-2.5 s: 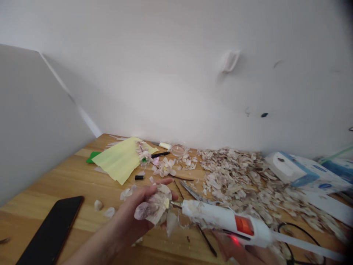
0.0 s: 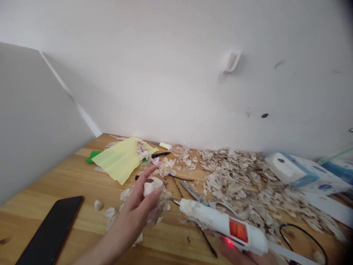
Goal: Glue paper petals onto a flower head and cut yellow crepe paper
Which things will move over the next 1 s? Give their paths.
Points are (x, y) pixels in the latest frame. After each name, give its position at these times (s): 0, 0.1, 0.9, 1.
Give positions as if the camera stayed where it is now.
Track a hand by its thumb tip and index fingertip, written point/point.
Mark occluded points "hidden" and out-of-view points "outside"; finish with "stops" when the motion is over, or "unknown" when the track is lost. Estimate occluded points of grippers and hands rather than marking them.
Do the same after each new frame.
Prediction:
pale petal flower head: (156, 196) (156, 195) (145, 184) (144, 183)
left hand: (158, 183)/(154, 167) (159, 183)/(154, 166) (149, 170)/(147, 161) (148, 168)/(146, 160)

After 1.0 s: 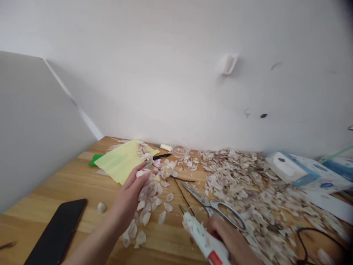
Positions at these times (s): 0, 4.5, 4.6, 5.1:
pale petal flower head: (146, 184) (159, 147) stops
left hand: (150, 170)/(148, 162) (165, 165)/(162, 150) (164, 164)/(162, 150) (162, 158)/(158, 147)

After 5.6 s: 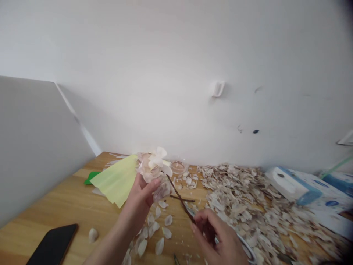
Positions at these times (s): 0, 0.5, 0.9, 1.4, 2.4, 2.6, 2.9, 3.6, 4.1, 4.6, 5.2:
pale petal flower head: (154, 166) (149, 170) (147, 171) (145, 174) (145, 173) (146, 174) (146, 174) (147, 176) (146, 178) stops
white hot glue gun: hidden hidden hidden hidden outside outside (192, 250) (206, 201) (199, 201) stops
long brown twig stem: (183, 203) (185, 205) (183, 205) (182, 204) (176, 198) stops
left hand: (160, 177)/(156, 164) (170, 185)/(167, 170) (174, 187)/(169, 170) (173, 186)/(167, 177) (168, 182)/(160, 179) (168, 182)/(160, 175) (169, 182)/(160, 178) (169, 183)/(154, 167) (168, 183)/(151, 165) (167, 183)/(150, 166) (167, 183)/(153, 166)
right hand: (193, 222)/(195, 228) (198, 221)/(197, 225) (197, 222)/(197, 227) (197, 217)/(194, 221) outside/(205, 256) unknown

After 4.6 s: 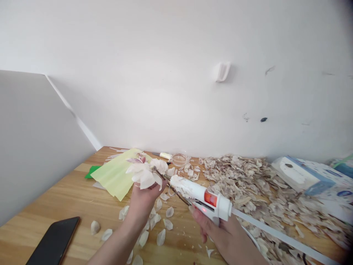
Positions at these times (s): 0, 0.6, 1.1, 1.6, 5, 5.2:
white hot glue gun: (202, 196) (202, 194) (202, 194) (202, 195) (188, 224) (200, 215)
long brown twig stem: (178, 194) (177, 194) (177, 194) (178, 195) (168, 181) (168, 182)
left hand: (165, 177)/(147, 159) (165, 177)/(151, 160) (166, 177)/(150, 159) (168, 179)/(152, 159) (167, 183)/(161, 176) (167, 181)/(158, 169)
right hand: (191, 205)/(190, 198) (193, 204)/(195, 217) (192, 203)/(188, 197) (194, 205)/(192, 226) (200, 225)/(199, 227) (198, 217)/(198, 220)

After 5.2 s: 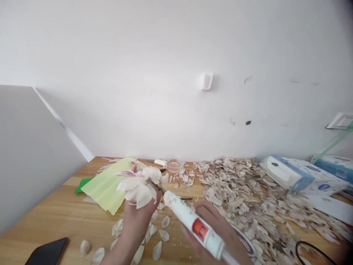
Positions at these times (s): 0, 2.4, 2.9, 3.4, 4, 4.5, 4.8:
pale petal flower head: (138, 187) (140, 187) (140, 187) (136, 183) (91, 172) (115, 174) (122, 177)
white hot glue gun: (193, 223) hidden (200, 208) (203, 228) (206, 246) (196, 258) (196, 258)
long brown twig stem: (161, 191) (163, 191) (163, 191) (172, 202) (150, 188) (165, 205) (167, 209)
left hand: (160, 190)/(151, 178) (161, 190)/(153, 177) (161, 189)/(149, 174) (159, 185)/(142, 169) (133, 173)/(128, 171) (147, 182)/(144, 169) (151, 183)/(150, 173)

